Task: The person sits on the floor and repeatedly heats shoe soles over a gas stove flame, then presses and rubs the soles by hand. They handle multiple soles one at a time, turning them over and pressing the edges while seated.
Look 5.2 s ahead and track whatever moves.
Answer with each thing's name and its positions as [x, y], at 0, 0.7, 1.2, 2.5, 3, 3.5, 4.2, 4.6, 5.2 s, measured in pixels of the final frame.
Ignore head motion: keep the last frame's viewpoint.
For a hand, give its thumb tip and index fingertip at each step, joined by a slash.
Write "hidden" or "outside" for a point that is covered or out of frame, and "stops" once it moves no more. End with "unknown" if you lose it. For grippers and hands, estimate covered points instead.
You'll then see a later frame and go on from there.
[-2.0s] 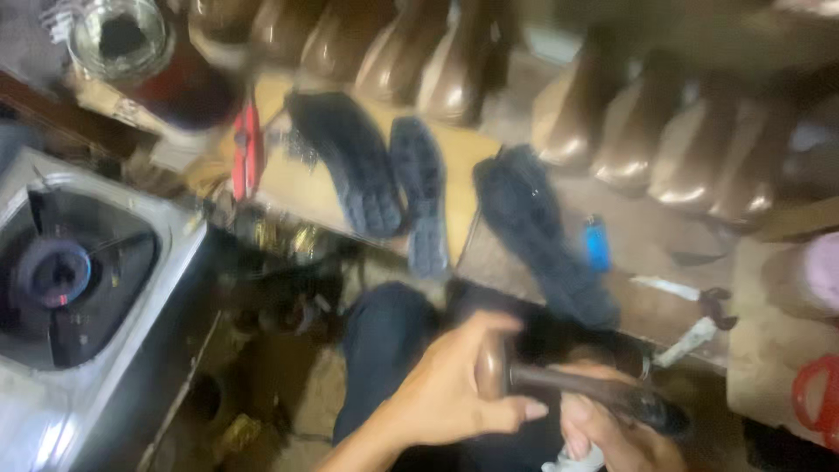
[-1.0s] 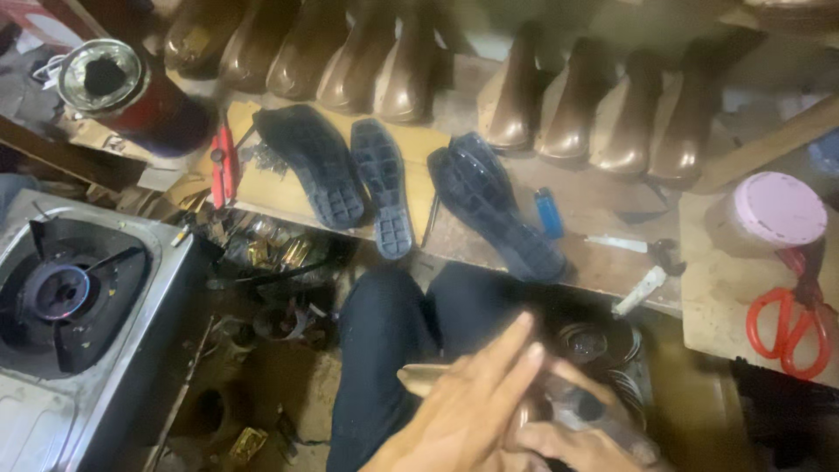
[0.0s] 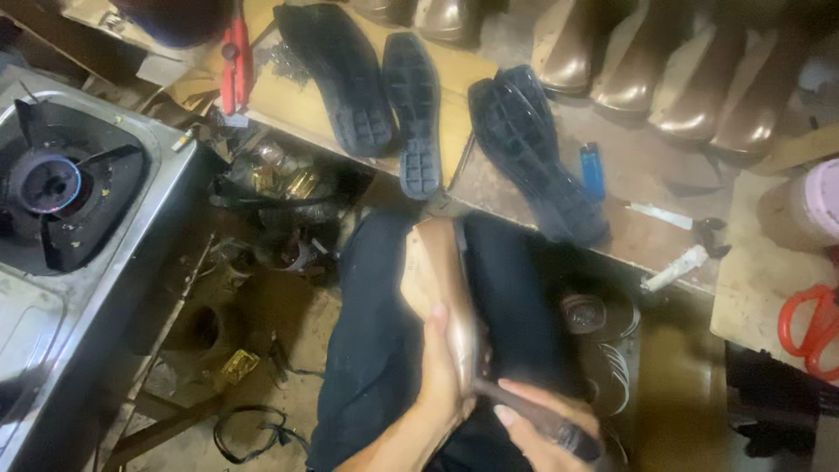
hammer with white wrapped handle: [544, 422] [552, 387] [530, 328] [547, 345] [553, 324] [568, 397] [558, 372] [550, 401] [550, 434]
bronze shoe on last with black sole: [443, 299] [443, 315] [447, 319] [444, 334] [441, 322] [443, 392] [471, 339] [445, 354] [437, 336]
left hand: [434, 309]/[478, 328] [436, 339]/[473, 348] [445, 348]/[470, 340] [467, 274]/[464, 282] [459, 262]/[456, 272] [453, 366]/[437, 366] [392, 336]/[407, 296] [417, 336]/[430, 296] [426, 337]/[447, 324]
right hand: [504, 409]/[510, 379] [509, 371]/[509, 358] [504, 312]/[503, 331] [508, 343]/[502, 326] [523, 328]/[508, 311] [519, 411]/[508, 383] [485, 390]/[512, 310] [501, 402]/[495, 348] [513, 416]/[515, 392]

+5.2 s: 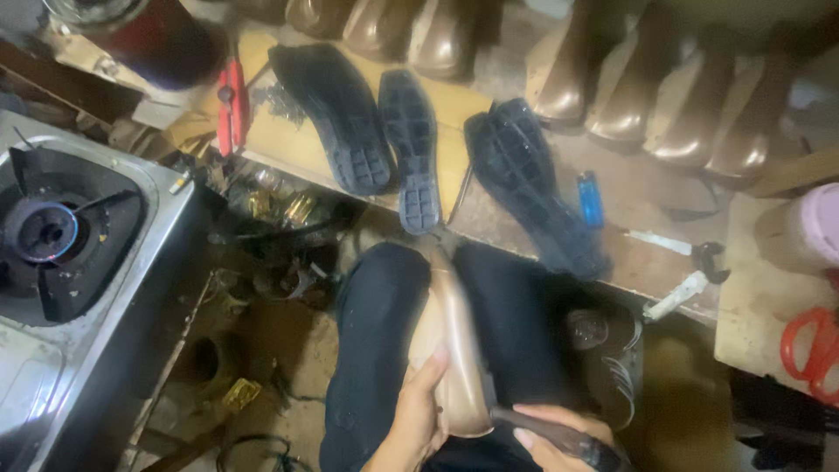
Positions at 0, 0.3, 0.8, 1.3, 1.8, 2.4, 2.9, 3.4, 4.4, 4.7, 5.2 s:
hammer with white wrapped handle: [566, 439] [576, 410] [556, 399] [535, 414] [750, 387] [571, 346] [542, 353] [562, 349] [606, 351] [705, 278] [714, 284]
bronze shoe on last with black sole: [452, 347] [454, 353] [446, 348] [455, 336] [453, 296] [456, 300] [447, 302] [466, 296] [451, 287] [453, 305] [489, 320]
left hand: [443, 349]/[460, 335] [447, 354]/[463, 340] [441, 356]/[449, 338] [433, 343]/[427, 280] [402, 301]/[397, 276] [400, 292]/[395, 274] [415, 313]/[396, 270] [435, 324]/[439, 250] [426, 337]/[430, 247] [460, 367]/[424, 260] [489, 360]/[490, 295]
right hand: [528, 423]/[529, 399] [537, 414]/[535, 397] [527, 402]/[520, 389] [499, 404]/[494, 384] [558, 396]/[549, 362] [520, 368]/[530, 322] [522, 370]/[534, 335] [559, 399]/[554, 375] [584, 371]/[596, 353] [691, 302]/[718, 270] [531, 352]/[543, 296]

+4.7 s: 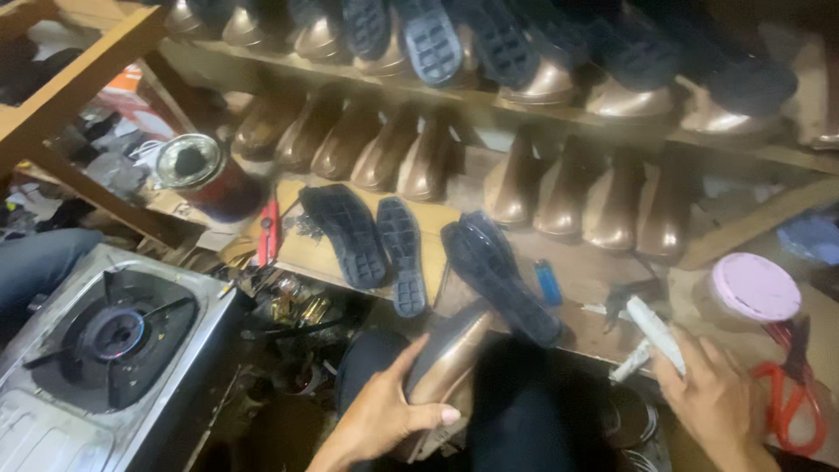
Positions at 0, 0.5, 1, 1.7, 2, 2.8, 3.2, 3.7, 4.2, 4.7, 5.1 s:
hammer with white wrapped handle: [655, 334] [652, 335] [652, 335] [652, 335] [640, 314] [553, 436] [639, 333] [631, 314] [603, 313] stops
bronze shoe on last with black sole: [446, 367] [476, 379] [491, 418] [430, 402] [418, 423] [441, 432] [408, 404] [391, 378] [410, 394] [394, 402] [420, 354]
left hand: [452, 417]/[422, 334] [477, 410]/[478, 361] [448, 422]/[453, 358] [403, 371]/[417, 335] [411, 397]/[432, 366] [420, 380]/[453, 369] [356, 310]/[389, 300] [306, 282]/[342, 266] [304, 313]/[343, 284] [294, 324]/[330, 296] [347, 286]/[371, 259]
right hand: [653, 358]/[667, 328] [519, 410]/[525, 361] [532, 447]/[542, 396] [555, 413]/[559, 371] [640, 332]/[642, 303] [534, 450]/[521, 412] [598, 358]/[587, 324] [625, 325]/[614, 296] [481, 447]/[476, 389] [482, 463]/[467, 396] [445, 441]/[438, 368]

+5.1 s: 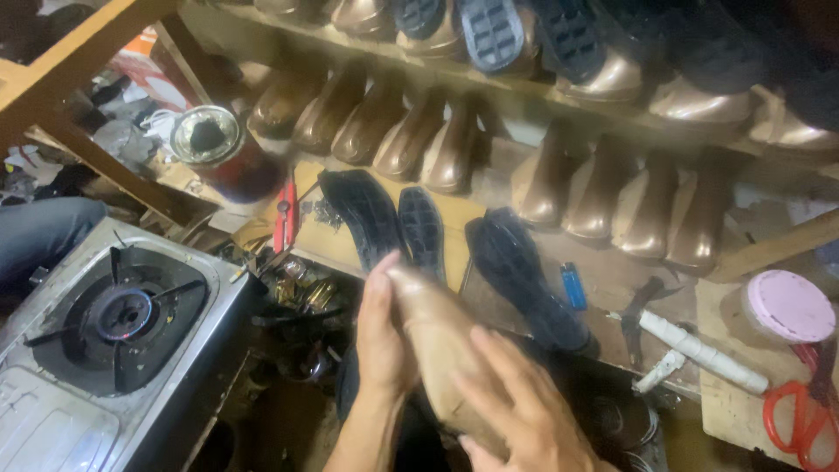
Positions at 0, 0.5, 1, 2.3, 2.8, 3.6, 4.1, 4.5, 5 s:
bronze shoe on last with black sole: [446, 354] [512, 169] [491, 157] stops
bronze shoe on last: [541, 180] [541, 180] [521, 177] [438, 287] [156, 214] [9, 355] [101, 256] [290, 398] [349, 404]
black rubber sole: [524, 278] [524, 278] [524, 278] [524, 278] [524, 278] [524, 278] [524, 278] [524, 278] [507, 265]
left hand: [374, 281]/[396, 253] [436, 356]/[435, 331] [444, 357]/[439, 321] [459, 349]/[443, 314] [187, 266]/[155, 268] [22, 345]/outside [108, 303]/[106, 288] [277, 397]/[294, 350] [347, 399]/[355, 360]
right hand: [469, 443]/[465, 371] [503, 166]/[531, 143] [507, 124]/[527, 108] [496, 332]/[503, 277] [477, 397]/[465, 370] [466, 418]/[448, 408] [483, 436]/[470, 418] [515, 295]/[517, 267] [478, 284]/[484, 259]

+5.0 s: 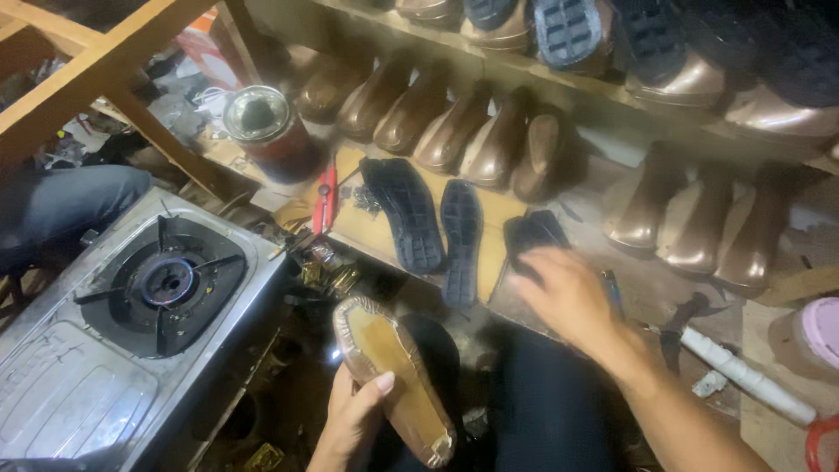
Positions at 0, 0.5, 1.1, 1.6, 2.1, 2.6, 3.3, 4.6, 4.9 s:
bronze shoe on last: [393, 380] [381, 397] [480, 396] [505, 400] [509, 414] [511, 417] [500, 430] [472, 438] [476, 449]
black rubber sole: [551, 262] [543, 249] [624, 276] [539, 428] [528, 421] [527, 428] [512, 437] [481, 446] [473, 463]
left hand: [383, 377]/[389, 341] [353, 375]/[354, 346] [456, 371]/[435, 316] [447, 367]/[470, 336] [454, 375]/[485, 349] [462, 396]/[480, 352] [456, 413]/[462, 377] [442, 423]/[444, 400] [428, 443]/[430, 424]
right hand: [515, 279]/[523, 255] [498, 271]/[501, 245] [642, 293]/[644, 264] [559, 441]/[551, 424] [551, 435]/[543, 423] [548, 442]/[546, 427] [533, 464]/[530, 448] [480, 453]/[478, 439] outside

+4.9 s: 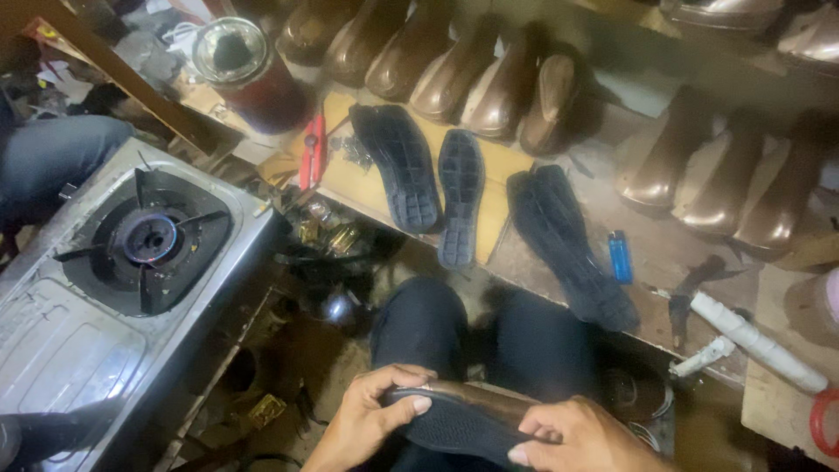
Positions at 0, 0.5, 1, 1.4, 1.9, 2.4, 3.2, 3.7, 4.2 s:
bronze shoe on last: [472, 409] [478, 411] [486, 419] [494, 362] [499, 372] [495, 371] [495, 392] [488, 395] [464, 436]
black rubber sole: [465, 430] [473, 431] [483, 442] [515, 413] [500, 401] [497, 396] [498, 418] [495, 425] [464, 450]
left hand: [424, 402]/[427, 384] [444, 401]/[440, 391] [464, 418]/[460, 401] [476, 419]/[461, 388] [489, 391]/[480, 359] [495, 368]/[478, 354] [506, 393]/[503, 345] [498, 409]/[486, 361] [481, 446]/[474, 417]
right hand: [515, 453]/[527, 446] [508, 428]/[521, 422] [508, 429]/[520, 425] [537, 388]/[540, 343] [511, 392]/[518, 365] [512, 379]/[521, 356] [515, 402]/[526, 377] [504, 419]/[513, 392] [478, 438]/[489, 421]

